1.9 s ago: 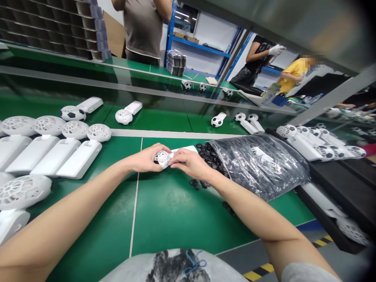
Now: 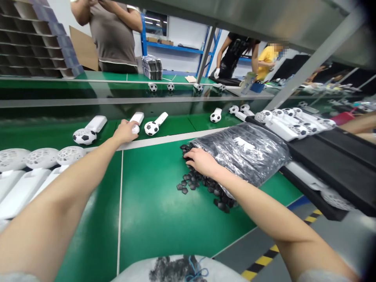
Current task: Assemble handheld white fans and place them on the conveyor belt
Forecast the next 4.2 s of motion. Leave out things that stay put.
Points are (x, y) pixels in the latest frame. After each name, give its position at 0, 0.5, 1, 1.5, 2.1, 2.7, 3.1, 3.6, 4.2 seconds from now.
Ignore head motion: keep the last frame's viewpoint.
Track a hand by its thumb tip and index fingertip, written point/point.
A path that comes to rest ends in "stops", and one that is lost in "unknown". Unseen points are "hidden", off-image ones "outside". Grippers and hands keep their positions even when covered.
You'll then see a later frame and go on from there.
white handheld fan: (136, 124) (146, 172) (149, 174) (143, 177) (149, 172) (144, 169) stops
left hand: (142, 134)/(138, 125) (148, 183)/(157, 166) (161, 177)/(153, 153) (162, 176)/(159, 157) (162, 175)/(160, 159) (142, 168)/(161, 157) (163, 178)/(157, 157) stops
right hand: (187, 163)/(185, 160) (184, 164)/(182, 163) (172, 173)/(168, 175) (163, 174)/(163, 175) (163, 167)/(168, 161) (177, 162)/(175, 162) (166, 171)/(164, 173) (167, 172)/(163, 174) (162, 172)/(165, 172)

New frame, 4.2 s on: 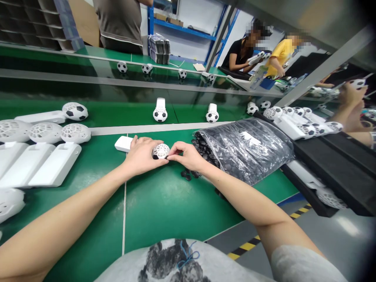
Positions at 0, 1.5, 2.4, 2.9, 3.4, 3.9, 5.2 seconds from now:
white handheld fan: (154, 150) (156, 148) (161, 145) (158, 145) (159, 144) (156, 144) (147, 147)
left hand: (168, 161)/(163, 144) (167, 163)/(169, 151) (165, 163)/(167, 154) (165, 162)/(164, 147) (155, 160)/(160, 143) (151, 159)/(158, 143) (156, 159)/(157, 145)
right hand: (168, 157)/(171, 158) (166, 158)/(168, 159) (161, 159)/(168, 157) (164, 163)/(171, 156) (187, 149)/(186, 149) (187, 157)/(183, 158) (156, 154)/(154, 156)

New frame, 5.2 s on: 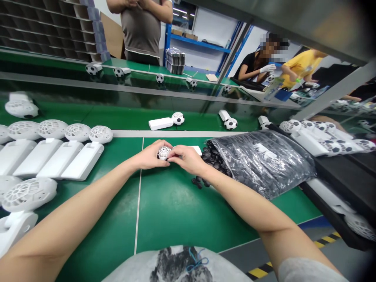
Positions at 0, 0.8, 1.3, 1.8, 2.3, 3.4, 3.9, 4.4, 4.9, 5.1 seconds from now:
white handheld fan: (172, 152) (158, 116) (185, 109) stops
white handheld fan: (91, 153) (91, 153) (117, 154) (164, 156) (169, 159) (171, 158) (169, 157) stops
left hand: (170, 164)/(171, 150) (158, 128)/(149, 106) (140, 148)/(145, 130) (174, 165)/(171, 144) (175, 169)/(178, 147) (179, 168)/(176, 148) (174, 167)/(174, 147) (165, 159)/(179, 148) (167, 166)/(177, 148) (179, 173)/(177, 149)
right hand: (170, 159)/(168, 160) (188, 151)/(189, 146) (203, 155)/(201, 156) (202, 154)/(199, 154) (194, 162)/(190, 161) (179, 165)/(179, 152) (183, 166)/(185, 161) (186, 167)/(184, 165) (185, 165)/(182, 163) (182, 165)/(177, 170)

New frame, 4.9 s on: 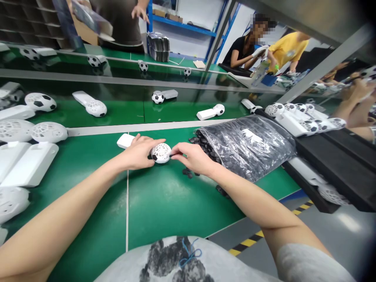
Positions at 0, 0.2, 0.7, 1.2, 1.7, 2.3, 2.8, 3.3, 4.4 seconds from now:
white handheld fan: (154, 150) (154, 150) (155, 149) (157, 147) (161, 147) stops
left hand: (155, 160)/(165, 141) (167, 166)/(165, 141) (169, 160)/(164, 144) (168, 165)/(168, 147) (160, 165)/(170, 148) (160, 166)/(170, 148) (167, 165)/(170, 149) (165, 161)/(169, 149) (152, 160)/(158, 142)
right hand: (173, 157)/(170, 155) (170, 158)/(165, 163) (164, 157)/(164, 145) (185, 149)/(185, 148) (184, 150)/(180, 151) (170, 159)/(168, 159) (163, 162)/(167, 149) (162, 160)/(167, 152) (176, 151)/(171, 153)

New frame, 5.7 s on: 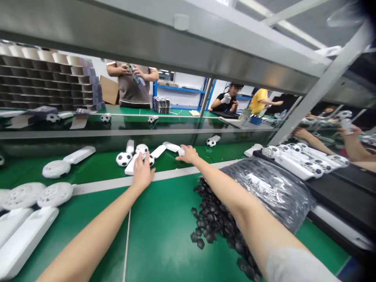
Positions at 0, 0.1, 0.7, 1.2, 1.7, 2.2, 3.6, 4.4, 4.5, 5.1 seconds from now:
white handheld fan: (154, 156) (233, 171) stops
white handheld fan: (175, 149) (175, 149) (182, 201) (170, 220) (171, 228) (172, 224) (166, 224) (169, 223) (169, 222) (170, 216)
left hand: (156, 166)/(151, 153) (157, 168)/(152, 155) (171, 206)/(170, 186) (170, 220)/(168, 195) (175, 228)/(172, 195) (181, 222)/(175, 199) (170, 227)/(177, 199) (181, 226)/(175, 201) stops
right hand: (177, 159)/(181, 147) (178, 158)/(182, 147) (193, 207)/(192, 189) (195, 215)/(193, 212) (182, 223)/(181, 225) (178, 218)/(178, 202) (182, 223)/(178, 225) (177, 220)/(174, 204) stops

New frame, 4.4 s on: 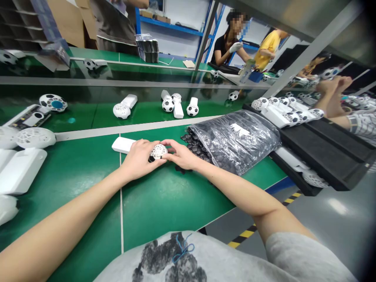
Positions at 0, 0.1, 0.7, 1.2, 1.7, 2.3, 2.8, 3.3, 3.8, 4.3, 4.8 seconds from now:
white handheld fan: (152, 150) (152, 150) (152, 149) (151, 150) (154, 148) (155, 146) (156, 146) (153, 141) stops
left hand: (166, 159)/(161, 144) (165, 158)/(161, 144) (166, 159)/(161, 145) (165, 163)/(164, 145) (158, 164)/(163, 146) (164, 161)/(163, 148) (164, 163)/(164, 149) (155, 156)/(153, 141) (150, 155)/(154, 141) (152, 154)/(154, 141) (157, 155)/(155, 142)
right hand: (162, 156)/(160, 145) (163, 156)/(160, 146) (164, 157)/(161, 146) (170, 161)/(171, 156) (178, 164)/(173, 165) (165, 158)/(166, 157) (176, 146)/(178, 147) (180, 153)/(178, 154) (165, 147)/(163, 149) (158, 150)/(158, 151) (155, 150)/(154, 152)

